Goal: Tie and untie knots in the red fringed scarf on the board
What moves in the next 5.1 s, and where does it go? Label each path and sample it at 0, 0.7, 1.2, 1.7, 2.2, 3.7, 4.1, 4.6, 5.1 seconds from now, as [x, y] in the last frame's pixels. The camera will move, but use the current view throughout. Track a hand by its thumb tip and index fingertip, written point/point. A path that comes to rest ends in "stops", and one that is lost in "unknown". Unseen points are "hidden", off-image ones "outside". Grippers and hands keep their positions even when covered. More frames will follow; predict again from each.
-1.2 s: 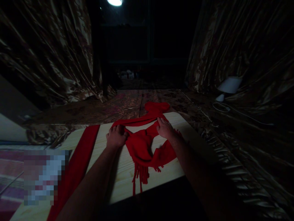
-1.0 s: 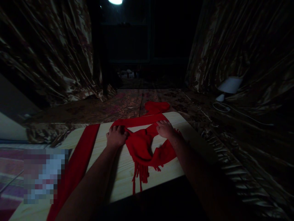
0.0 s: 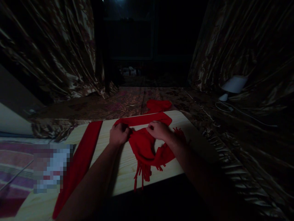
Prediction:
red fringed scarf: [143, 140] [148, 133] [145, 140] stops
left hand: [128, 127]/[126, 127] [125, 127]/[124, 124] [131, 138]/[132, 131] [138, 148]/[136, 137] [137, 147]/[133, 136] [137, 147]/[133, 137] [137, 147]/[133, 137] [137, 147]/[134, 137] [134, 147]/[134, 138]
right hand: [148, 128]/[148, 128] [131, 155]/[129, 138] [154, 132]/[151, 131] [146, 148]/[145, 138] [147, 147]/[145, 138] [147, 147]/[145, 138] [147, 145]/[146, 137] [144, 135]/[148, 137] [154, 155]/[156, 152]

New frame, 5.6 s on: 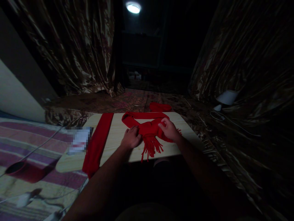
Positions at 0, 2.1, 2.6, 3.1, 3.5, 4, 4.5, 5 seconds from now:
left hand: [140, 134]/[139, 127] [140, 133]/[142, 129] [140, 133]/[141, 129] [140, 133]/[141, 129] [140, 134]/[142, 131] [141, 138]/[144, 136] [142, 137]/[144, 137] [141, 141]/[147, 138]

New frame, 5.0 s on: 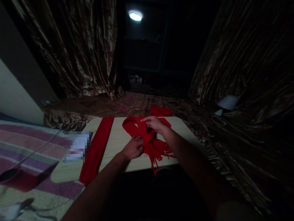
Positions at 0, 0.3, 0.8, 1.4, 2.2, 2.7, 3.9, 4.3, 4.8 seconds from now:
left hand: [142, 148]/[148, 145] [142, 147]/[148, 143] [142, 147]/[148, 143] [142, 147]/[149, 144] [130, 133]/[128, 130] unknown
right hand: [146, 124]/[140, 121] [144, 127]/[141, 121] [144, 125]/[140, 124] [151, 119]/[153, 108] [147, 124]/[144, 121] [143, 128]/[142, 125] [153, 133]/[150, 130] [150, 126]/[147, 124] [143, 147]/[144, 139]

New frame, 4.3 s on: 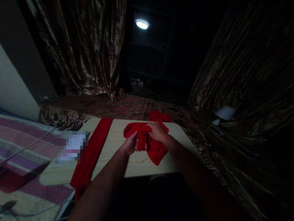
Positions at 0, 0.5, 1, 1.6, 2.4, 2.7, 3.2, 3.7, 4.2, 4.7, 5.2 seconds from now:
red fringed scarf: [147, 135] [146, 133] [150, 137] [145, 139] [147, 146] [148, 142] [149, 146] [143, 140] [146, 144] [147, 129] [145, 128]
left hand: [137, 132]/[146, 140] [132, 129]/[141, 133] [126, 128]/[130, 125] [135, 133]/[139, 129] [132, 132]/[133, 128] [134, 134]/[131, 127] [131, 128]/[131, 126] [124, 125]/[124, 120] [122, 128]/[123, 124] stops
right hand: [149, 131]/[147, 129] [141, 152]/[141, 143] unknown

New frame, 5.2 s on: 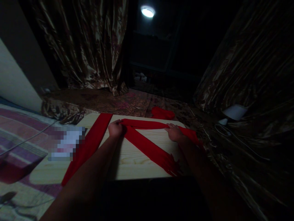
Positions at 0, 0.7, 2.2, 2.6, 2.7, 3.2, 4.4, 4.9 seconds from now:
red fringed scarf: [146, 125] [150, 131] [155, 131] [153, 130] [152, 130] [150, 130] [153, 128] [156, 131]
left hand: [121, 125]/[122, 121] [129, 130]/[133, 129] [132, 129]/[132, 125] [126, 126]/[124, 123] [126, 126]/[123, 123] [124, 125]/[122, 122] [125, 129]/[124, 126] [123, 127]/[122, 125]
right hand: [170, 132]/[165, 129] [182, 139]/[182, 136] [196, 135]/[196, 134] [189, 136]/[190, 136] [189, 136]/[189, 133] [176, 134]/[176, 132] [192, 130]/[189, 128] [194, 130]/[193, 131]

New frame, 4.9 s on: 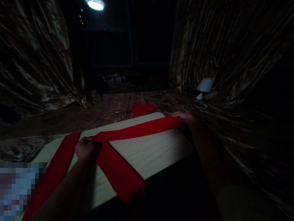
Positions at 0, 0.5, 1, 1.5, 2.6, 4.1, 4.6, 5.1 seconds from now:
red fringed scarf: [133, 131] [130, 129] [125, 134] [120, 129] [121, 128] [125, 125] [125, 126] [126, 124]
left hand: [95, 142]/[92, 140] [86, 143]/[81, 143] [90, 142]/[87, 142] [91, 137]/[93, 129] [106, 136]/[103, 130] [104, 135]/[101, 128] unknown
right hand: [170, 116]/[169, 117] [163, 117]/[165, 118] [140, 136]/[138, 127] [137, 130]/[138, 123] [146, 126]/[148, 119] [164, 115]/[162, 112] [165, 113]/[163, 112] [173, 112]/[172, 110]

